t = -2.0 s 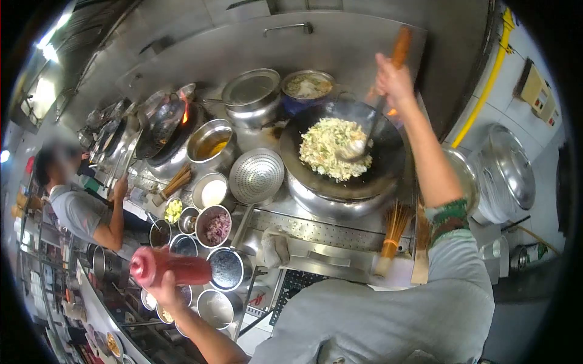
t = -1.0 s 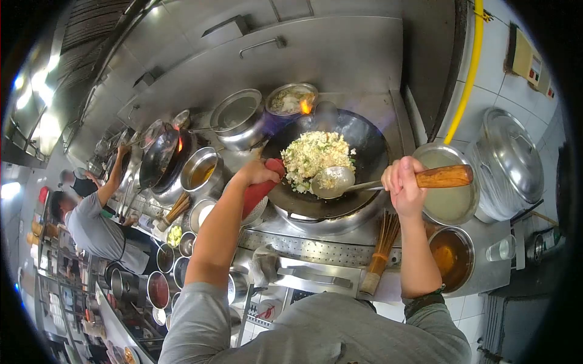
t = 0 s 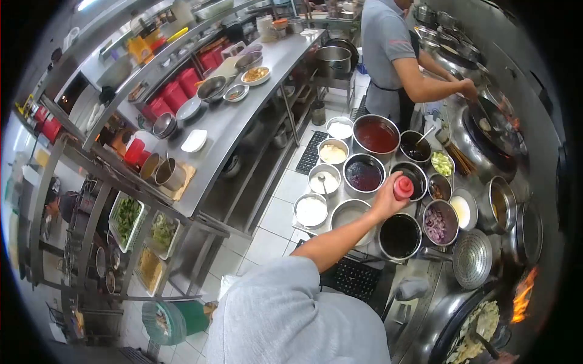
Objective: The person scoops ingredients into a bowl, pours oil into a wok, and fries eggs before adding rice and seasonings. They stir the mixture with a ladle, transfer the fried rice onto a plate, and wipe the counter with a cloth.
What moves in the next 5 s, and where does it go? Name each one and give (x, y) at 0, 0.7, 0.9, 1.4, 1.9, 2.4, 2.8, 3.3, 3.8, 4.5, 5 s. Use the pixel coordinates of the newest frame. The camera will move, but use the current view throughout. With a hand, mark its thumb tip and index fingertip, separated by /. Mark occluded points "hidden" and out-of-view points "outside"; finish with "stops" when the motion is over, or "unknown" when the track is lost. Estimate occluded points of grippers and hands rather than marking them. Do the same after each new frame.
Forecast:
red squeeze bottle: (401, 191) (386, 194) stops
metal ladle with wooden handle: (488, 348) outside hidden outside hidden hidden hidden hidden hidden hidden hidden
black wok: (475, 329) (481, 336) (467, 340) (470, 338) (473, 337) (463, 342) (461, 344) (470, 340) stops
left hand: (410, 199)/(401, 172) (439, 358)/(441, 350) outside/(449, 363) (440, 354)/(444, 349) (450, 352)/(455, 349) outside outside/(430, 361) (443, 359)/(447, 355) (453, 360)/(458, 353) outside (449, 356)/(453, 351)

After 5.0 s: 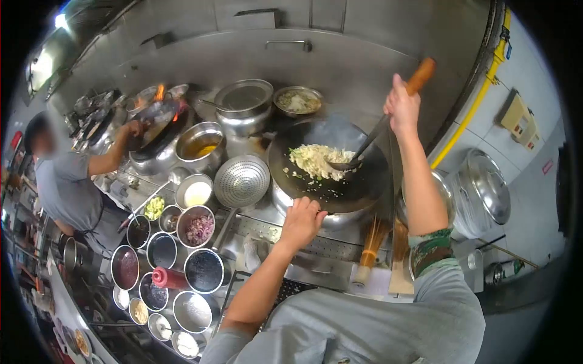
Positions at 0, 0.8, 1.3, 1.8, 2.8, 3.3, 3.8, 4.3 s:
metal ladle with wooden handle: (381, 127) (360, 135) (354, 136) (362, 129) (358, 139) (376, 125) (356, 125) (378, 138)
black wok: (329, 165) (333, 165) (324, 169) (331, 160) (319, 173) (325, 163) (332, 163) (327, 186)
left hand: (324, 214)/(317, 211) (335, 218)/(330, 214) (322, 230)/(316, 226) (323, 212)/(319, 201) (325, 222)/(318, 220) (318, 212)/(311, 208) (320, 212)/(315, 208) (315, 249)/(310, 245)
right hand: (394, 78)/(396, 94) (361, 79)/(364, 91) (358, 87)/(360, 101) (372, 84)/(374, 97) (365, 81)/(367, 95) (388, 74)/(392, 91) (367, 83)/(369, 95) (397, 87)/(398, 100)

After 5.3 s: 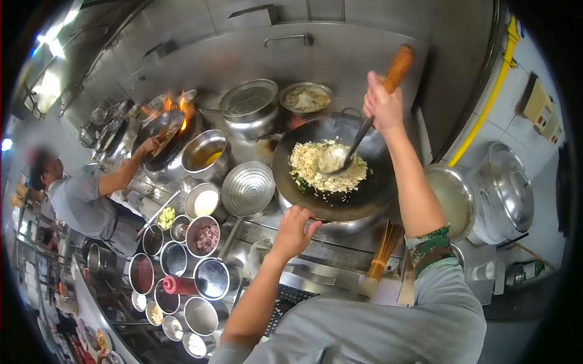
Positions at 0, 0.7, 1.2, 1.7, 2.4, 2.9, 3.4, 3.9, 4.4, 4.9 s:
metal ladle with wooden handle: (366, 125) (362, 137) (354, 141) (358, 130) (361, 142) (363, 140) (368, 124) (352, 124) (361, 129) (359, 145)
black wok: (334, 168) (330, 182) (319, 197) (326, 173) (325, 189) (327, 188) (334, 167) (334, 167) (329, 180) (328, 182)
left hand: (319, 224)/(312, 216) (320, 258)/(315, 253) (315, 261)/(309, 257) (316, 226)/(310, 215) (318, 261)/(311, 257) (314, 249)/(306, 244) (310, 251)/(306, 235) (292, 321)/(292, 321) (329, 243)/(319, 236) (326, 246)/(319, 244)
right hand: (370, 77)/(375, 96) (363, 76)/(368, 92) (345, 84)/(352, 102) (363, 79)/(366, 98) (362, 84)/(365, 100) (360, 91)/(365, 110) (370, 75)/(374, 90) (344, 76)/(349, 88) (347, 57)/(359, 74) (359, 80)/(365, 96)

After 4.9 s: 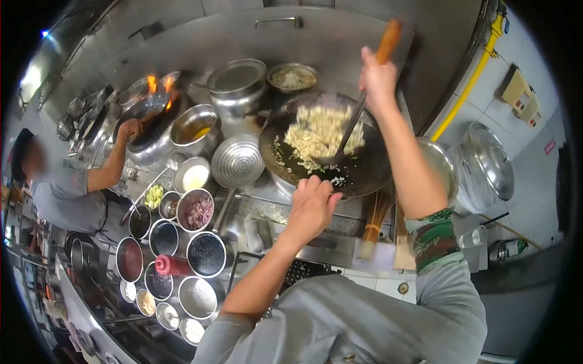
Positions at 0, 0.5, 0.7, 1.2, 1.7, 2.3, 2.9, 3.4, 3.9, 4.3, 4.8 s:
metal ladle with wooden handle: (357, 109) (373, 101) (355, 100) (368, 116) (374, 166) (374, 166) (374, 166) hidden hidden hidden hidden
gray cloth: (257, 233) (257, 233) (257, 233) (257, 233) (252, 243) outside (266, 361) (255, 356) outside outside outside
left hand: (334, 198)/(327, 196) (325, 184)/(318, 179) (315, 184)/(310, 172) (254, 232)/(236, 230) (258, 246)/(243, 241) outside outside/(260, 357) (249, 362)/(245, 353) outside outside outside
right hand: (363, 51)/(367, 64) (389, 46)/(390, 61) (360, 57)/(364, 69) (396, 78)/(394, 87) (374, 198)/(364, 202) (306, 234)/(310, 227) (291, 224)/(295, 223) (236, 264)/(226, 259) outside outside outside

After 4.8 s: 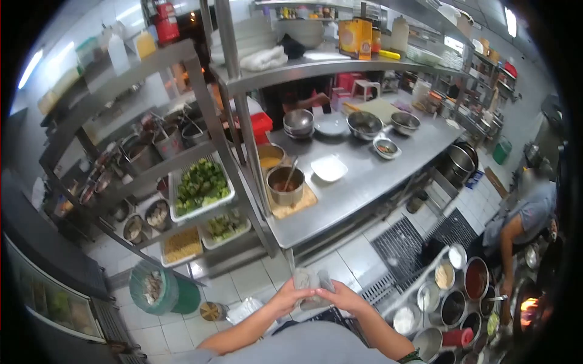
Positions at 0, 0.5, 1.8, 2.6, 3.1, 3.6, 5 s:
gray cloth: (312, 286) (298, 231) (312, 210) (312, 206) (310, 215) (313, 208) (308, 212)
left hand: (313, 290)/(312, 276) (263, 235)/(267, 232) (275, 216)/(269, 223) (282, 224)/(272, 218) (276, 227)/(269, 234) (274, 211)/(270, 215) (286, 220)/(282, 226)
right hand: (318, 290)/(316, 285) (333, 218)/(331, 216) (335, 185)/(340, 192) (338, 185)/(340, 184) (334, 198)/(339, 192) (340, 186)/(344, 185) (293, 223)/(292, 222)

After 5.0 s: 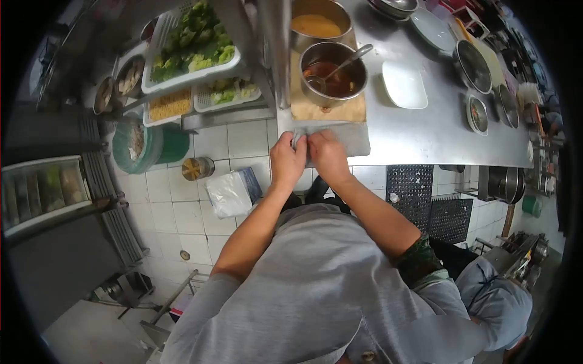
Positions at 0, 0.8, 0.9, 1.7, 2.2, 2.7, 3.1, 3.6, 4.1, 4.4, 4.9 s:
gray cloth: (344, 140) (336, 148) (333, 147) (304, 257) (306, 341) outside outside outside outside outside outside
left hand: (303, 136)/(294, 140) (330, 142)/(313, 138) (326, 143)/(319, 137) (304, 234)/(314, 227) (310, 332)/(319, 325) outside outside outside outside outside outside
right hand: (313, 145)/(312, 141) (340, 149)/(346, 139) (335, 155)/(341, 142) (297, 261)/(309, 253) (301, 350)/(309, 345) outside outside outside outside outside outside

